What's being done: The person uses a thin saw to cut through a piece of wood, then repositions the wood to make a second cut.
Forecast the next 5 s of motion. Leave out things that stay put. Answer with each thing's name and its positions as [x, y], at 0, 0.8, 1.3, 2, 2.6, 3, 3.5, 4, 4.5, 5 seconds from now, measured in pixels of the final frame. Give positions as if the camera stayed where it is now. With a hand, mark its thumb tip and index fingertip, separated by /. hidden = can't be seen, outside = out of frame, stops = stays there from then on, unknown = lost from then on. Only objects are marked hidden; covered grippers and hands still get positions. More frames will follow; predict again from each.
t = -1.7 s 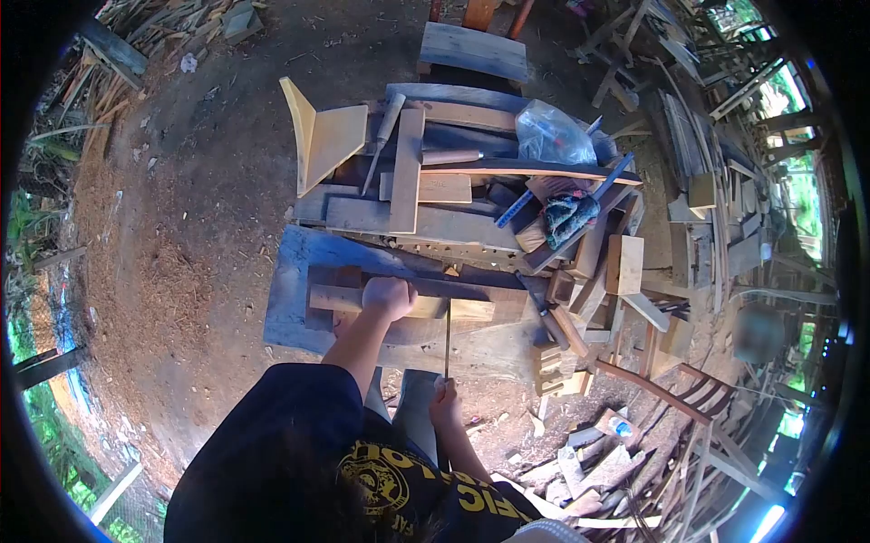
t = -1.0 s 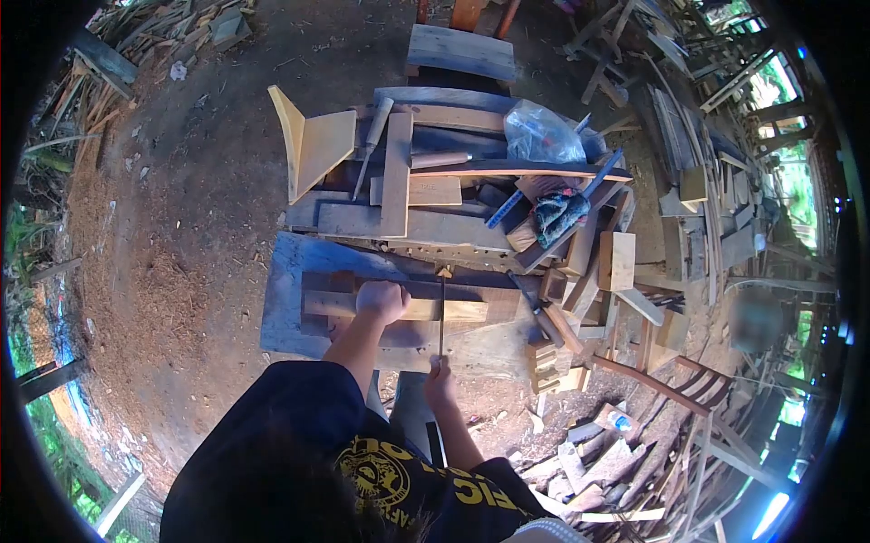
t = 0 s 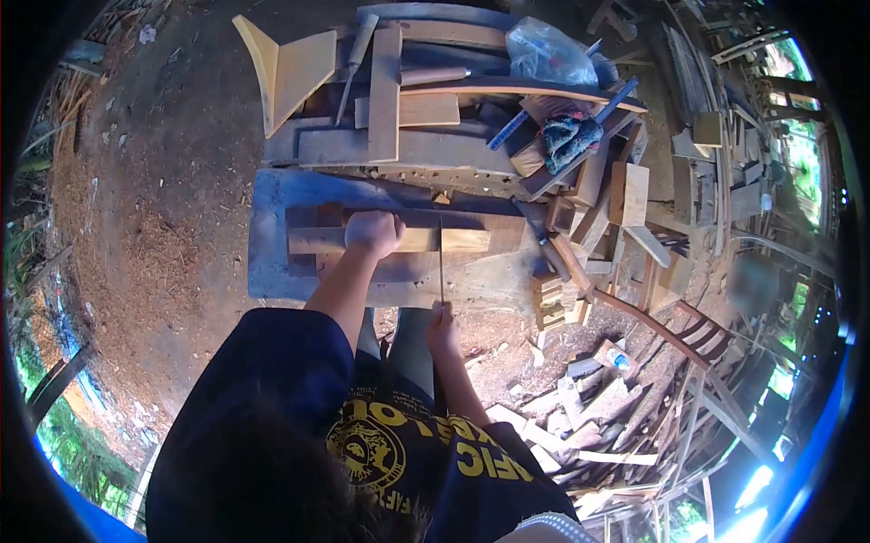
thin hand saw: [442, 267] [439, 276] [439, 268] [440, 254] [440, 235] [440, 241] [441, 227] [438, 261] [440, 278] [438, 263]
right hand: [438, 306]/[437, 305] [432, 310]/[433, 306] [431, 306]/[434, 299] [431, 295]/[433, 288] [433, 277]/[438, 271] [432, 285]/[435, 277] [432, 281]/[434, 274] [431, 306]/[433, 300] [435, 311]/[435, 304] [429, 304]/[436, 292]

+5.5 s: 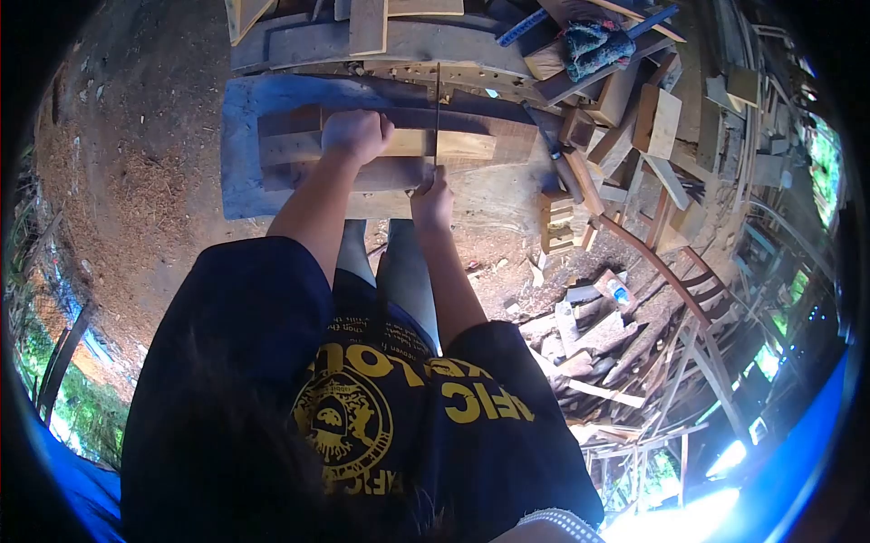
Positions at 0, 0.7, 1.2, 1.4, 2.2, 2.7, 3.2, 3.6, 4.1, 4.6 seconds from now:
thin hand saw: [436, 124] [435, 161] [439, 128] [433, 173] [432, 175] [430, 130] [431, 147] [432, 141] [430, 158] hidden
right hand: [427, 182]/[431, 178] [424, 207]/[428, 196] [424, 178]/[427, 174] [425, 218]/[428, 210] [421, 216]/[426, 208] [425, 185]/[435, 168] [426, 192]/[431, 188] [425, 190]/[432, 185] [420, 207]/[430, 194] [557, 217]/[568, 228]

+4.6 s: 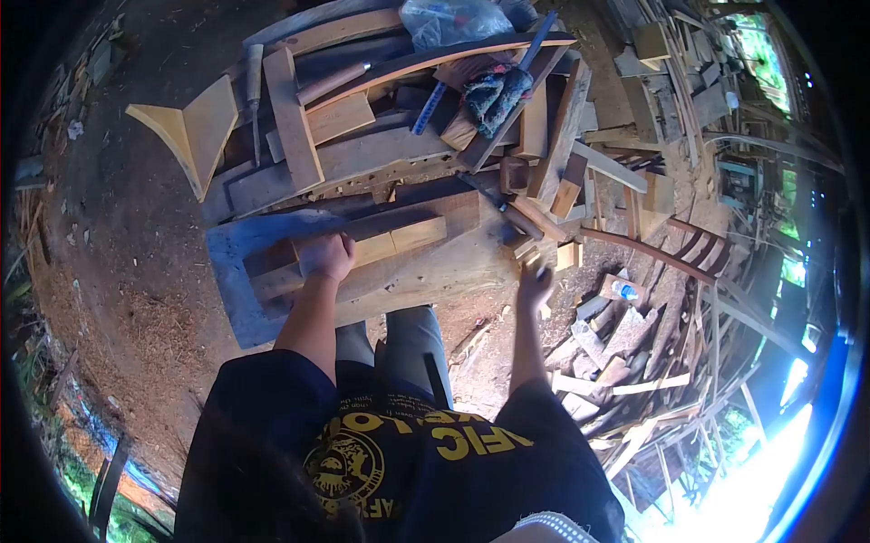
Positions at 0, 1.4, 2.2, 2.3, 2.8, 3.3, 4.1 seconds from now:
thin hand saw: hidden [519, 118] [403, 260] [406, 265] [401, 256] [392, 238] [400, 258]
thick rectangular wooden block: [570, 187] [563, 113] stops
right hand: [522, 262]/[537, 266] [535, 154]/[540, 147] [410, 301]/[410, 303] [412, 301]/[413, 303] [404, 289]/[406, 288] [399, 278]/[400, 278] [408, 298]/[407, 295]

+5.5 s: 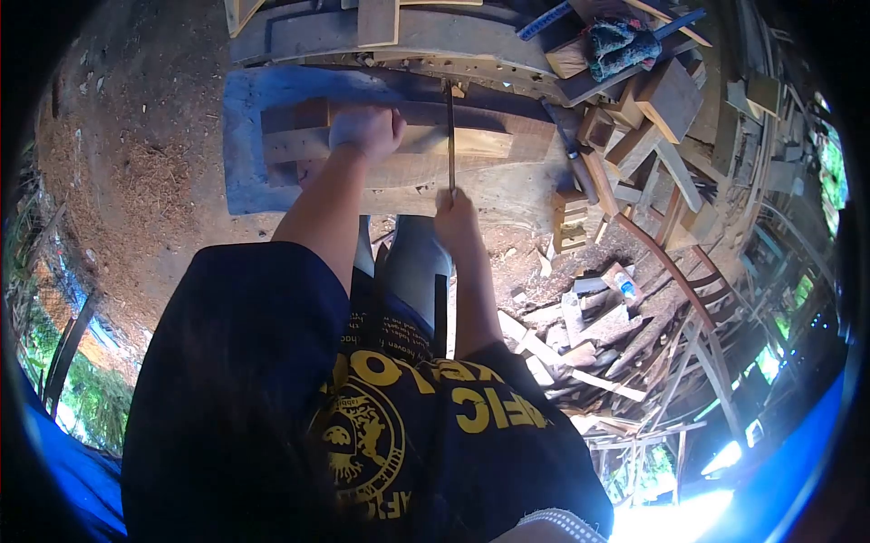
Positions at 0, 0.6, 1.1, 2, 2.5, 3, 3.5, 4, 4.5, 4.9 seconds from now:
thin hand saw: [451, 143] [455, 162] [449, 135] [454, 167] [469, 187] [457, 152] [457, 161] [455, 178] [458, 172] [456, 161]
right hand: [445, 189]/[443, 193] [452, 208]/[452, 214] [443, 185]/[443, 193] [445, 218]/[444, 227] [462, 236]/[464, 236] [462, 207]/[465, 199] [462, 219]/[464, 213] [455, 235]/[457, 234] [454, 236]/[461, 229] [444, 215]/[457, 203]

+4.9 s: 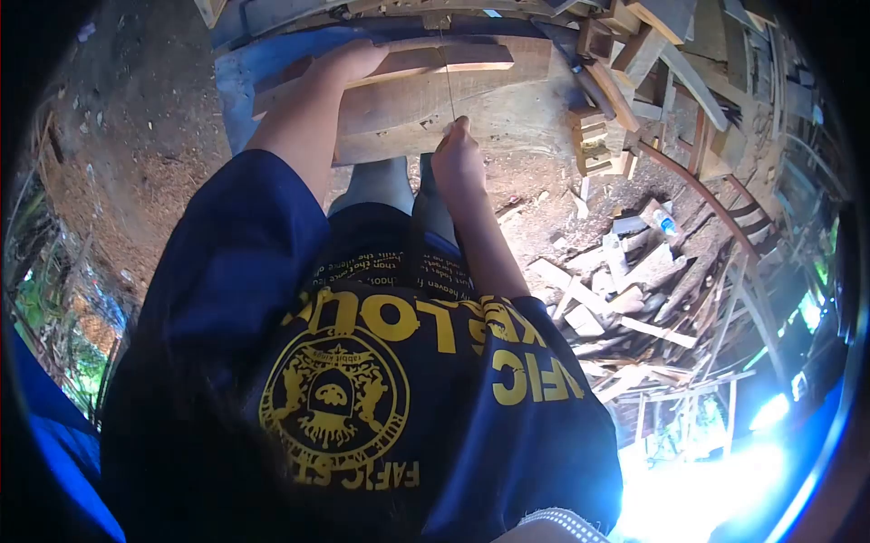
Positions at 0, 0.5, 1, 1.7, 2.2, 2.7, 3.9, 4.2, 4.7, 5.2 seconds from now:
thin hand saw: [450, 84] [452, 71] [455, 70] [463, 84] [468, 102] [463, 104] [457, 78] [446, 49] stops
left hand: [383, 48]/[368, 51] [410, 78]/[390, 50] [401, 73]/[382, 58] [403, 70]/[385, 57] [407, 72]/[388, 56] [395, 77]/[389, 53] [388, 63]/[385, 57] [387, 64]/[384, 57] [392, 72]/[386, 58] [398, 65]/[379, 57]
right hand: [448, 140]/[461, 127] [453, 121]/[460, 113] [468, 127]/[472, 121] [480, 149]/[483, 146] [485, 169]/[490, 152] [478, 167]/[483, 160] [469, 142]/[473, 139] [463, 111]/[468, 95] [462, 119]/[467, 111] [462, 114]/[467, 103]

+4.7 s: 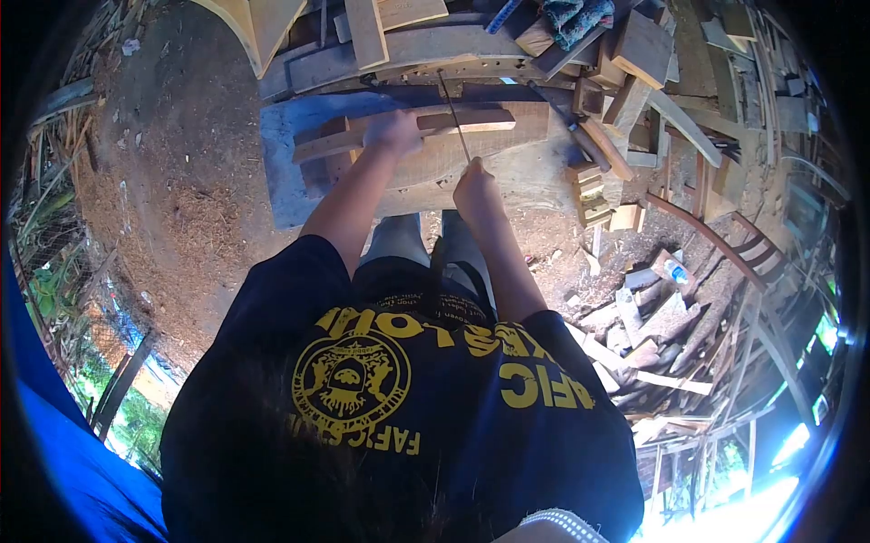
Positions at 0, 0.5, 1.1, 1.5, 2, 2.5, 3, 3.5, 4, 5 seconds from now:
thin hand saw: [457, 122] [457, 118] [469, 144] [465, 135] [471, 153] [466, 141] [460, 128] [457, 115] [459, 121] [466, 147]
left hand: [412, 136]/[407, 123] [417, 130]/[402, 122] [430, 127]/[405, 121] stops
right hand: [470, 178]/[475, 170] [470, 173]/[475, 163] [480, 190]/[483, 189] [479, 186]/[482, 184] [484, 200]/[488, 201] [478, 193]/[481, 190] [472, 178]/[474, 173] [470, 166]/[474, 165] [472, 173]/[477, 171] [467, 193]/[473, 191]

